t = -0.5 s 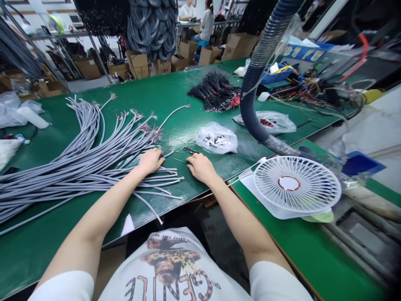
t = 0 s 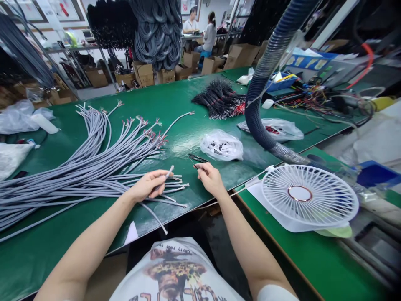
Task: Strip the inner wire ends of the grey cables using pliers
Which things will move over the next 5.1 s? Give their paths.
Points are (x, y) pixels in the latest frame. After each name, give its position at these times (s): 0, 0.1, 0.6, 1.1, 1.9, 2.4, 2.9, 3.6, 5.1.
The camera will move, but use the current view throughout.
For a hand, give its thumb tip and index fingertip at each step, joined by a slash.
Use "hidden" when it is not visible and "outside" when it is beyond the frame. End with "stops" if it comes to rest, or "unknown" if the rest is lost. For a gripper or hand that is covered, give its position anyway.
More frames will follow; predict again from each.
thin black-handled pick tool: (195, 166) (195, 171) (180, 178) (180, 180) (178, 180) (178, 183) (177, 184) (173, 180) (179, 183)
left hand: (167, 177)/(172, 176) (168, 181)/(174, 179) (169, 179)/(173, 174) (170, 181)/(174, 176) (169, 179)/(173, 177) (171, 184)/(176, 183) (168, 176)/(167, 185) (167, 175)/(164, 186) (168, 176)/(170, 187)
right hand: (198, 169)/(194, 168) (197, 173)/(193, 173) (186, 185)/(179, 180) (186, 185)/(178, 180) (185, 188)/(178, 180) (181, 187)/(174, 183) (181, 188)/(175, 185) (177, 185)/(169, 180) (181, 188)/(175, 187)

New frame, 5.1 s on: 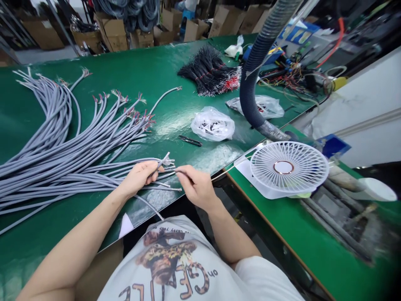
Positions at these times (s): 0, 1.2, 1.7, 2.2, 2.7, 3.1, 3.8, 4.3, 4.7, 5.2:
grey multi-core cable: (160, 164) (167, 171) (168, 172) (167, 172) (164, 173) (165, 173) (163, 167) (165, 173) stops
thin black-handled pick tool: (175, 170) (182, 175) (175, 173) (183, 178) (182, 178) (180, 177) (181, 169) (180, 172) stops
left hand: (161, 162)/(163, 173) (167, 174)/(167, 173) (167, 177)/(165, 175) (166, 176)/(162, 175) (166, 176)/(161, 179) (166, 176)/(162, 179) (161, 169)/(163, 173) (164, 176)/(164, 176) stops
right hand: (178, 175)/(171, 174) (185, 176)/(182, 180) (178, 175)/(178, 182) (185, 182)/(182, 185) (184, 179)/(186, 186) (182, 178)/(184, 185) (187, 173)/(181, 172) (183, 175)/(182, 179) (181, 176)/(179, 180) (176, 178)/(181, 177)

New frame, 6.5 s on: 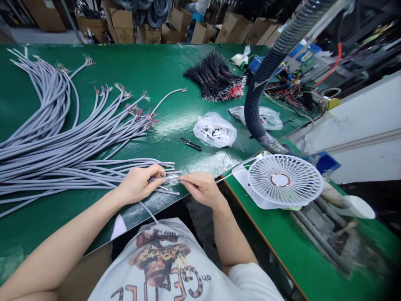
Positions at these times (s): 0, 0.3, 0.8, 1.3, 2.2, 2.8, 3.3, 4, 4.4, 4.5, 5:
grey multi-core cable: (165, 178) (165, 178) (165, 178) (166, 178) (169, 174) (163, 170) (153, 160) (153, 164) (151, 157) (148, 156) (148, 154)
thin black-handled pick tool: (179, 179) (179, 179) (178, 179) (184, 178) (192, 176) (196, 169) (199, 163) (182, 159) (183, 153) (197, 155) (184, 165)
left hand: (163, 180)/(162, 178) (163, 180)/(162, 178) (163, 180)/(162, 179) (163, 178)/(168, 178) (163, 177)/(171, 171) (161, 171)/(169, 167) (153, 161)/(157, 149) (151, 165)/(153, 142) (149, 161)/(151, 140) (147, 158)/(149, 137) (147, 158)/(146, 135)
right hand: (183, 182)/(177, 182) (181, 181)/(176, 182) (178, 182)/(175, 184) (179, 179)/(178, 182) (188, 177)/(184, 178) (169, 175)/(164, 174) (168, 164)/(173, 143) (157, 163)/(149, 162) (166, 154)/(160, 152) (170, 154)/(165, 151) (155, 167)/(144, 145)

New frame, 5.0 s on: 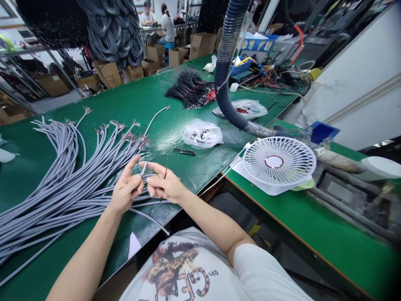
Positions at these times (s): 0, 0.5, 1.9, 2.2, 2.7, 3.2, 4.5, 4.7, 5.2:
grey multi-core cable: (142, 172) (147, 176) (147, 178) (150, 180) (151, 180) (152, 180) (155, 181) stops
black snipping pliers: (185, 151) (185, 151) (176, 176) (167, 187) (166, 187) (177, 171) (178, 179) (174, 190) (171, 166)
left hand: (141, 175)/(139, 156) (147, 178)/(150, 165) (147, 177)/(148, 190) (147, 178)/(149, 191) (148, 178)/(150, 192) (150, 179)/(151, 193) (155, 182)/(157, 188) (156, 182)/(155, 195) (156, 186)/(161, 183)
right hand: (147, 181)/(138, 165) (151, 180)/(151, 188) (175, 176)/(172, 176) (163, 187)/(161, 191) (162, 187)/(159, 191) (171, 168)/(167, 171) (167, 184)/(163, 182) (171, 185)/(160, 185) (159, 176)/(163, 178)

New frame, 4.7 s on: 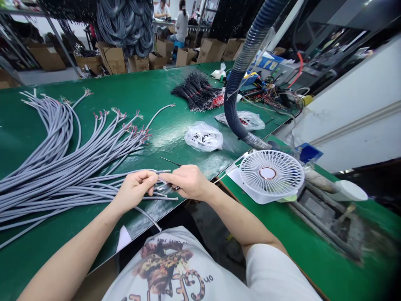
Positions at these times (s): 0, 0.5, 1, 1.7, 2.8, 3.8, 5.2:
grey multi-core cable: (157, 177) (156, 177) (160, 183) (159, 184) (150, 213) (146, 226) (155, 221)
black snipping pliers: (175, 186) (175, 163) (177, 164) (169, 175) (160, 206) (162, 206) (167, 222)
left hand: (159, 176)/(155, 189) (158, 181)/(162, 178) (162, 186)/(164, 192) (163, 192)/(159, 199) (160, 222)/(152, 217) (151, 229)/(149, 232) (159, 218)/(157, 227)
right hand: (173, 181)/(161, 180) (162, 171)/(164, 174) (164, 169)/(166, 173) (157, 186)/(169, 186) (152, 216)/(166, 218) (155, 223)/(155, 221) (169, 225)/(166, 225)

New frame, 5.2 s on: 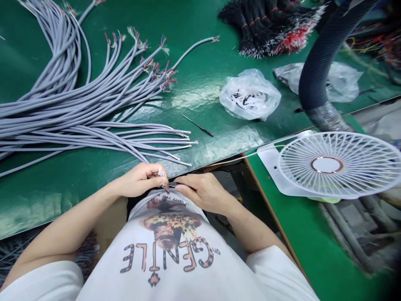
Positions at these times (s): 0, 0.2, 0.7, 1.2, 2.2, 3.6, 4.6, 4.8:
grey multi-core cable: (162, 180) (163, 179) (162, 180) (167, 174) (174, 141) (165, 136) (162, 147) (158, 147)
black snipping pliers: (175, 184) (172, 185) (171, 188) (177, 169) (200, 137) (189, 128) (183, 129) (169, 130)
left hand: (167, 179)/(163, 185) (167, 179)/(163, 185) (168, 178)/(162, 184) (174, 178)/(171, 180) (181, 145)/(171, 144) (165, 139)/(162, 136) (164, 153)/(164, 124) (160, 152)/(162, 126)
right hand: (177, 187)/(173, 185) (174, 188)/(173, 188) (170, 190)/(174, 192) (172, 168)/(174, 170) (180, 141)/(180, 139) (171, 127)/(169, 131) (166, 137)/(168, 135) (159, 139)/(162, 140)

